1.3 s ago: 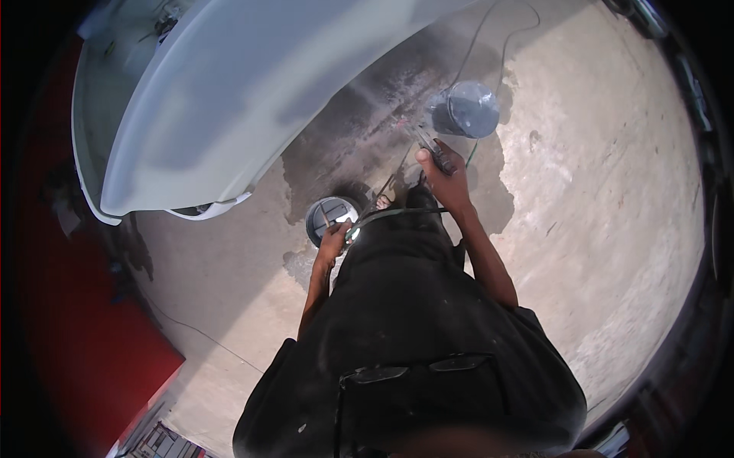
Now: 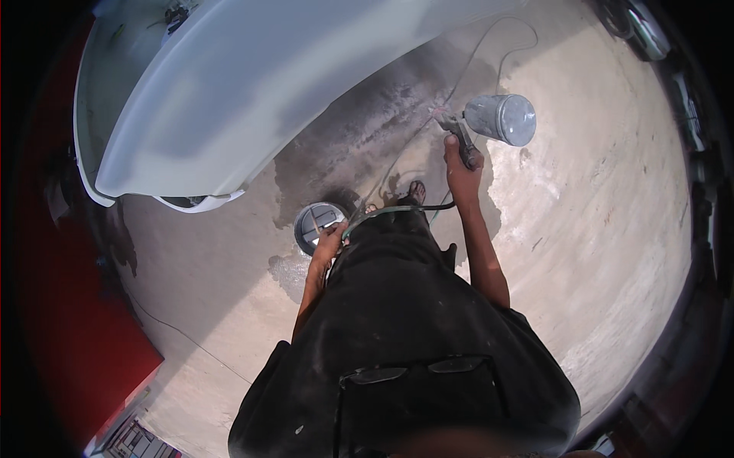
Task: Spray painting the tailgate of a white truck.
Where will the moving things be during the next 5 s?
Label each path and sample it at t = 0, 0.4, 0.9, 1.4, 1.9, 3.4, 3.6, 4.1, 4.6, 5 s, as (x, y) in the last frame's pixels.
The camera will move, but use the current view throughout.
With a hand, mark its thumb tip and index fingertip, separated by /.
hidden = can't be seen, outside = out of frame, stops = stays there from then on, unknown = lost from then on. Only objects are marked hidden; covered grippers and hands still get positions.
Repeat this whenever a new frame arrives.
metal spray gun with paint cup: (477, 118) (411, 142) (491, 91) (454, 94) (371, 134) (519, 72) (489, 106) (480, 131) (341, 183) (221, 239)
green and black air hose: (399, 208) (385, 218) (395, 201) (394, 202) (349, 204) (397, 187) (404, 214) (434, 227) (309, 266) (293, 237)
left hand: (345, 220)/(350, 231) (348, 219)/(352, 228) (349, 204)/(356, 218) (348, 218)/(356, 226) (344, 207)/(351, 219) (347, 202)/(360, 211) (354, 205)/(364, 214) (397, 216)/(390, 214) (364, 209)/(370, 200) (240, 235)/(257, 226)
right hand: (443, 137)/(440, 147) (396, 185)/(400, 183) (454, 119)/(452, 129) (419, 133)/(425, 146) (341, 191)/(360, 188) (479, 78)/(461, 83) (464, 130)/(453, 126) (456, 162)/(451, 157) (364, 217)/(354, 203) (317, 241)/(288, 211)

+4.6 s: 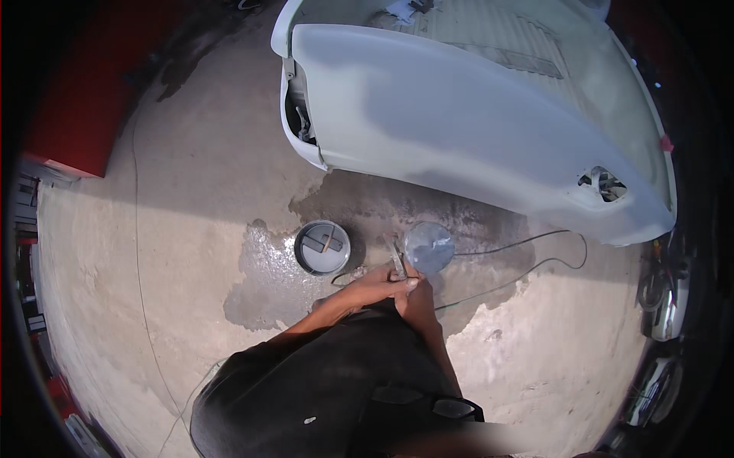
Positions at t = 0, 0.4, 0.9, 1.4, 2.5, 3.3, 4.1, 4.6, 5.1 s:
metal spray gun with paint cup: (417, 252) (304, 186) (287, 96) (284, 90) (291, 110) (291, 110) (291, 110) hidden hidden
green and black air hose: (339, 277) (351, 247) (333, 207) (323, 206) (335, 208) stops
left hand: (415, 283)/(415, 278) (315, 199)/(323, 205) (288, 105)/(299, 121) (282, 99)/(302, 111) (284, 100)/(285, 115) (324, 260)/(318, 267) (468, 313)/(460, 307) (453, 282)/(450, 275) (566, 313)/(561, 311)
right hand: (399, 284)/(402, 268) (356, 265)/(364, 227) (410, 292)/(417, 282) (405, 288)/(408, 281) (403, 286)/(403, 281) (396, 375)/(389, 379) (455, 386)/(451, 382) (449, 372)/(443, 372) (498, 391)/(491, 393)

